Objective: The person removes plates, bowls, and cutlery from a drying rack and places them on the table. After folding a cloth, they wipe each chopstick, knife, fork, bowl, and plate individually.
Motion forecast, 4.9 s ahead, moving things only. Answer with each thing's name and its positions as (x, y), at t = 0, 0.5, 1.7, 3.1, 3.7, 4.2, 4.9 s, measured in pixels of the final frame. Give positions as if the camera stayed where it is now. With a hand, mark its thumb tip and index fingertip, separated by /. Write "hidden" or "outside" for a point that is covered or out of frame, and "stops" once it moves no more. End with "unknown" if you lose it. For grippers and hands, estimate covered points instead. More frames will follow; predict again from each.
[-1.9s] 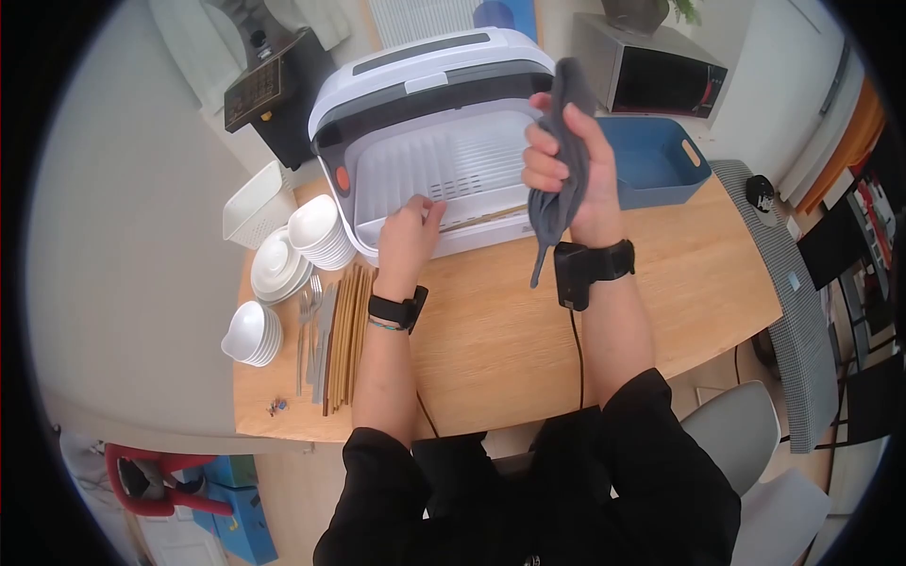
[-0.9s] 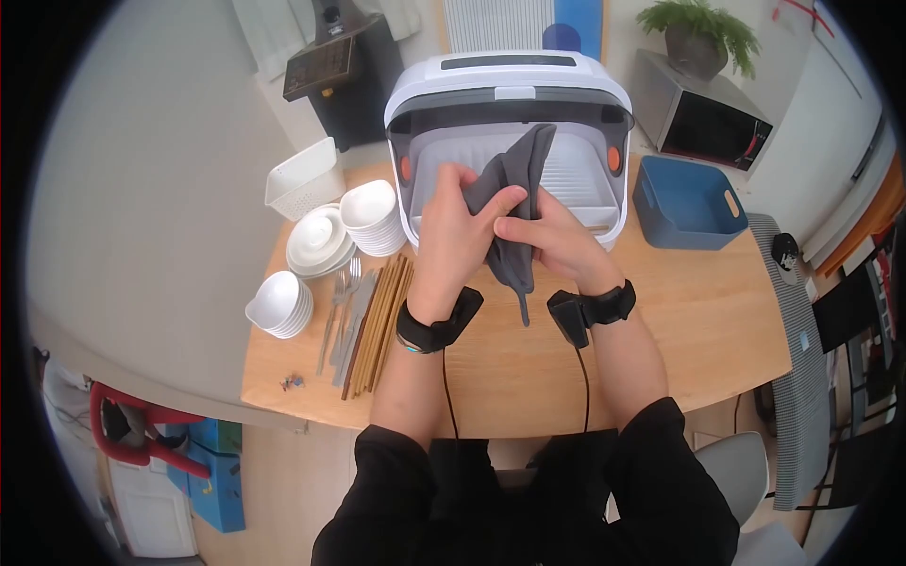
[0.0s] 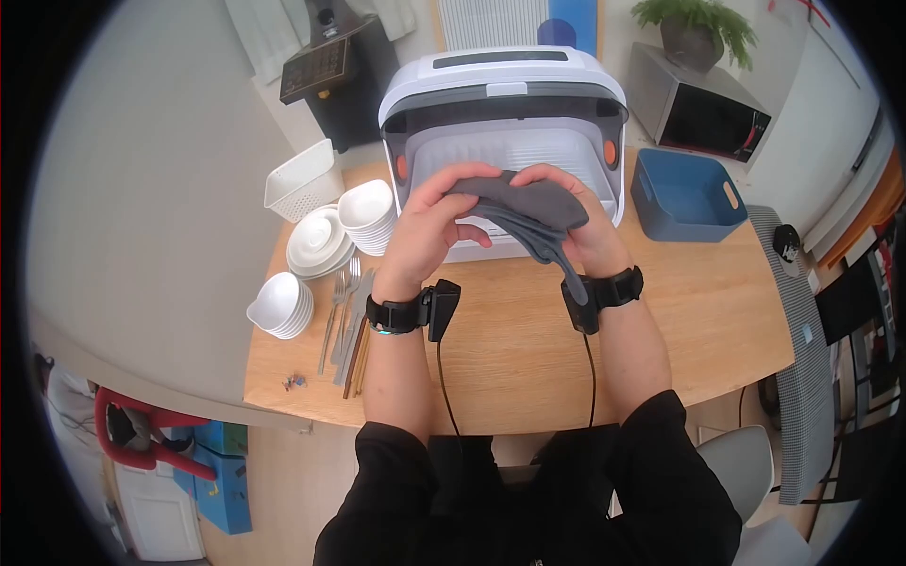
gray cloth: (524, 208) (511, 203) (567, 146) (593, 156) (566, 166) (534, 178) (552, 154)
dark brown chopstick: hidden hidden (432, 339) (615, 202) (387, 195) (527, 193) (566, 223)
left hand: (473, 187)/(490, 166) (494, 185)/(473, 149) (421, 303)/(405, 300) (457, 201)/(461, 186) (396, 191)/(369, 185) (470, 184)/(442, 168) (607, 297)/(613, 277)
right hand: (532, 192)/(514, 175) (554, 163)/(506, 154) (553, 165)/(551, 131) (607, 136)/(570, 155) (568, 162)/(555, 170) (519, 197)/(518, 173) (571, 180)/(552, 122)

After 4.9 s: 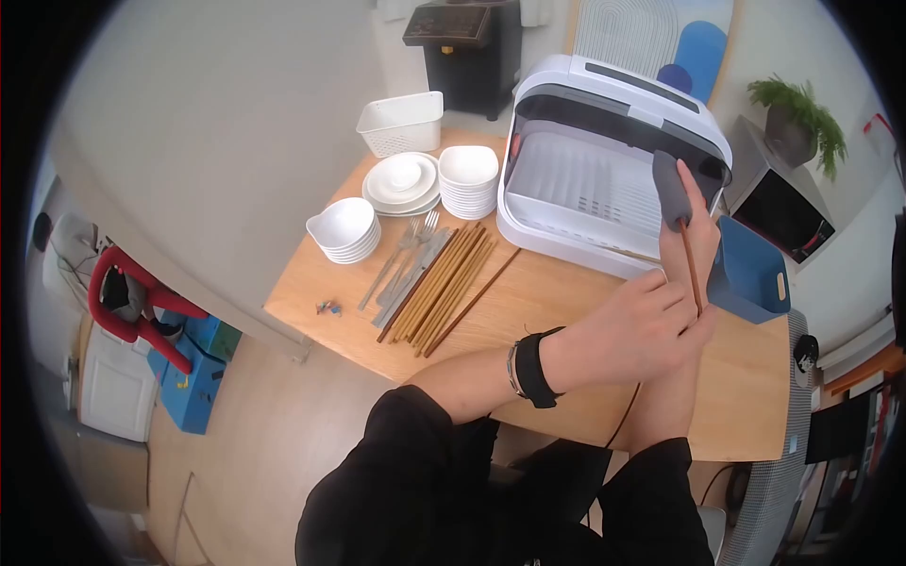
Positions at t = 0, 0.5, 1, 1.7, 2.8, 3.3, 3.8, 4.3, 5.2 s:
gray cloth: (670, 190) (705, 193) (803, 241) (741, 213) (711, 224) (676, 219) (654, 262) (604, 352) (584, 324)
dark brown chopstick: (688, 252) (713, 281) (635, 222) (620, 250) stops
dark brown chopstick: (471, 303) (471, 303) (487, 297) (506, 290) (634, 215) (621, 202) (605, 255) (626, 355) (611, 368)
left hand: (689, 327)/(702, 311) (689, 352)/(710, 336) (578, 182)/(582, 186) (509, 263)/(498, 256) (604, 216)/(611, 206) (571, 207)/(548, 180) (499, 249)/(485, 217) (556, 337)/(561, 276) (623, 432)/(647, 412)
right hand: (676, 218)/(680, 163) (702, 213)/(718, 172) (793, 234)/(791, 239) (732, 213)/(730, 204) (717, 231)/(697, 206) (672, 230)/(659, 222) (648, 286)/(627, 242) (594, 364)/(589, 373) (570, 351)/(593, 306)

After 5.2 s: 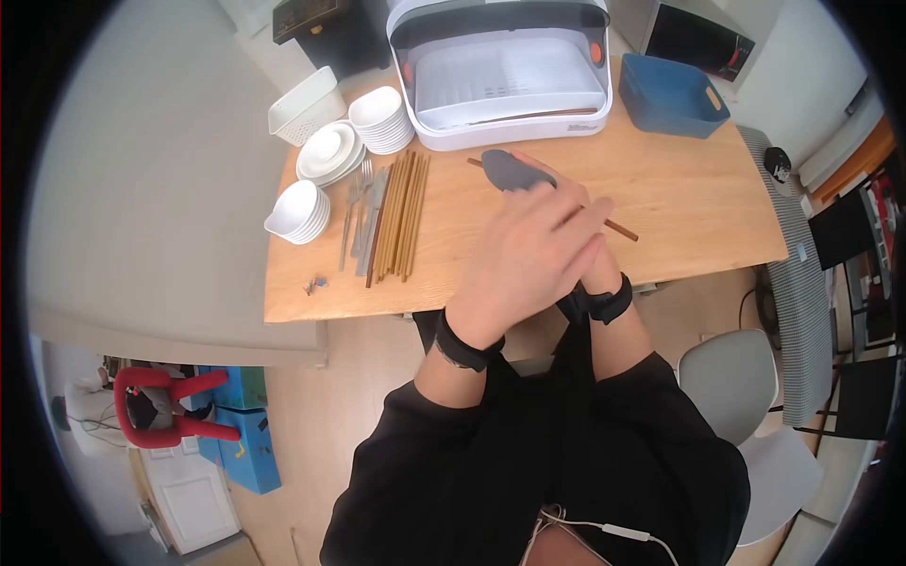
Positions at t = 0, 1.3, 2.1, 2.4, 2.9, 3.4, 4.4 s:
gray cloth: (514, 173) (703, 179) (605, 164) (593, 167) (548, 198) (524, 214) (691, 172)
dark brown chopstick: (553, 197) (521, 113) hidden hidden hidden hidden hidden
light bamboo chopstick: hidden (416, 168) (463, 201) (479, 196) (493, 197) (575, 202) (513, 105)
left hand: (588, 242)/(597, 212) (427, 166)/(422, 168) (449, 211)/(446, 211) (464, 211)/(467, 198) (492, 204)/(493, 189) (482, 177)/(465, 137) (447, 111)/(456, 112)
right hand: (515, 201)/(513, 154) (687, 179)/(688, 180) (603, 165)/(596, 176) (593, 166)/(581, 186) (541, 204)/(537, 206) (511, 227)/(507, 225) (678, 172)/(678, 178)

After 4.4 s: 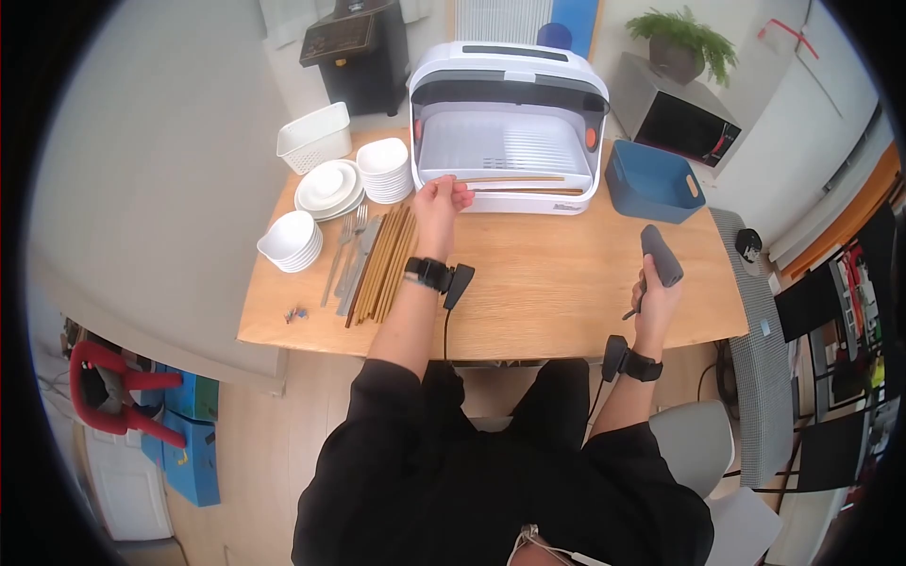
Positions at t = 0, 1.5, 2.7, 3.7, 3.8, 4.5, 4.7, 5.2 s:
gray cloth: (661, 256) (537, 270) (581, 231) (666, 252) (661, 250) (613, 248) (600, 252) (546, 272)
light bamboo chopstick: hidden (452, 269) (584, 298) hidden hidden hidden hidden hidden
light bamboo chopstick: hidden hidden (385, 271) (401, 254) (400, 261) (509, 270) (498, 265) (524, 267)
left hand: (450, 175)/(457, 177) (463, 269)/(462, 264) (575, 354)/(586, 343) (400, 256)/(395, 257) (397, 263)/(391, 265) (489, 278)/(489, 269) (474, 271)/(475, 261) (504, 273)/(504, 256)
right hand: (649, 256)/(648, 261) (533, 274)/(528, 287) (576, 236)/(587, 214) (668, 251)/(654, 253) (662, 249)/(647, 250) (615, 248)/(604, 259) (601, 250)/(593, 279) (540, 280)/(530, 273)

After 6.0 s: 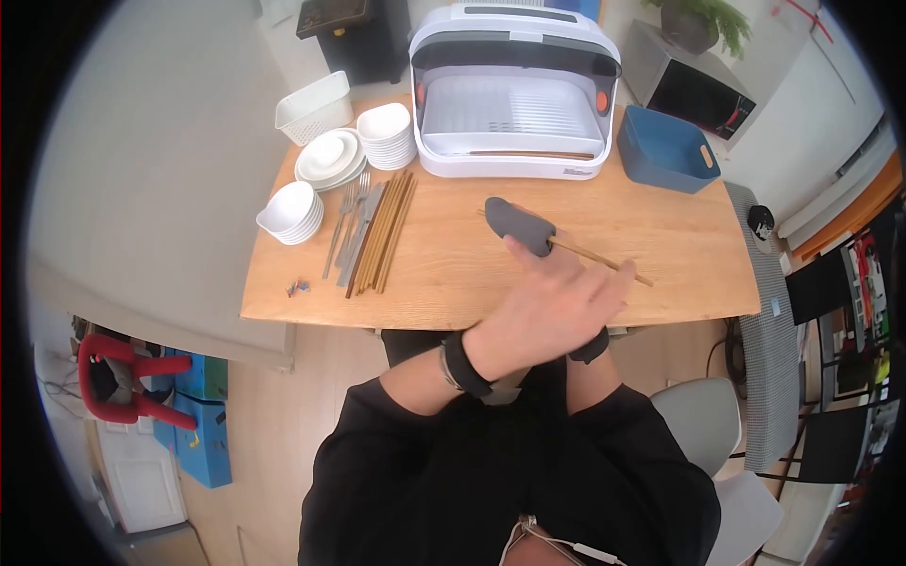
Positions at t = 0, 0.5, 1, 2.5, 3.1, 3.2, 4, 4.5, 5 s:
gray cloth: (520, 226) (590, 212) (628, 228) (595, 228) (593, 234) (596, 233) (631, 230) (633, 230) (622, 226)
light bamboo chopstick: (566, 245) (631, 279) (520, 143) hidden hidden hidden hidden hidden hidden
light bamboo chopstick: (399, 236) (399, 236) hidden (414, 223) (534, 224) (549, 226) (569, 200) (571, 201) (558, 205)
left hand: (606, 298)/(618, 272) (638, 331)/(633, 323) (456, 131)/(464, 135) (411, 221)/(411, 225) (526, 233)/(527, 222) (538, 232)/(540, 223) (510, 123)/(502, 120) (513, 117)/(503, 118) (516, 186)/(517, 195)
right hand: (511, 238)/(512, 221) (566, 225)/(566, 230) (621, 224)/(614, 228) (581, 241)/(579, 255) (580, 251)/(579, 213) (582, 249)/(584, 215) (619, 235)/(619, 216) (619, 235)/(618, 223) (609, 232)/(611, 215)

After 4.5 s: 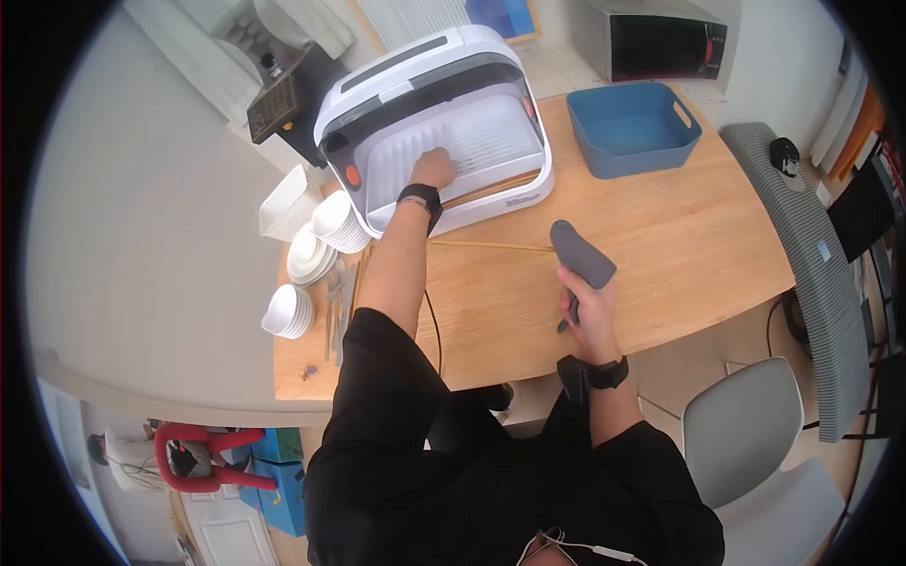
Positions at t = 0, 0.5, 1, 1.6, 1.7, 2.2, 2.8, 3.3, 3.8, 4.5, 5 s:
gray cloth: (582, 256) (569, 255) (533, 260) (494, 273) (496, 273) (492, 286) (460, 297) (556, 231) (635, 240) (585, 253) (540, 269)
light bamboo chopstick: (503, 246) (483, 259) (409, 284) (380, 305) (382, 306) (383, 302) (442, 319) (486, 334) (412, 219) hidden hidden
light bamboo chopstick: hidden hidden hidden hidden hidden hidden hidden hidden hidden (369, 280) (416, 297)
left hand: (450, 161)/(443, 163) (436, 254)/(446, 259) (351, 291)/(363, 293) (327, 312)/(338, 313) (327, 313)/(338, 313) (325, 310)/(336, 307) (402, 301)/(387, 281) (466, 374)/(465, 366) (368, 224)/(379, 220) (364, 287)/(364, 289) (417, 305)/(412, 304)
right hand: (563, 269)/(564, 253) (550, 270)/(557, 244) (531, 275)/(523, 287) (493, 284)/(489, 299) (495, 282)/(490, 298) (490, 295)/(491, 315) (454, 316)/(456, 313) (556, 247)/(566, 211) (621, 243)/(625, 245) (578, 261)/(576, 270) (538, 273)/(538, 287)

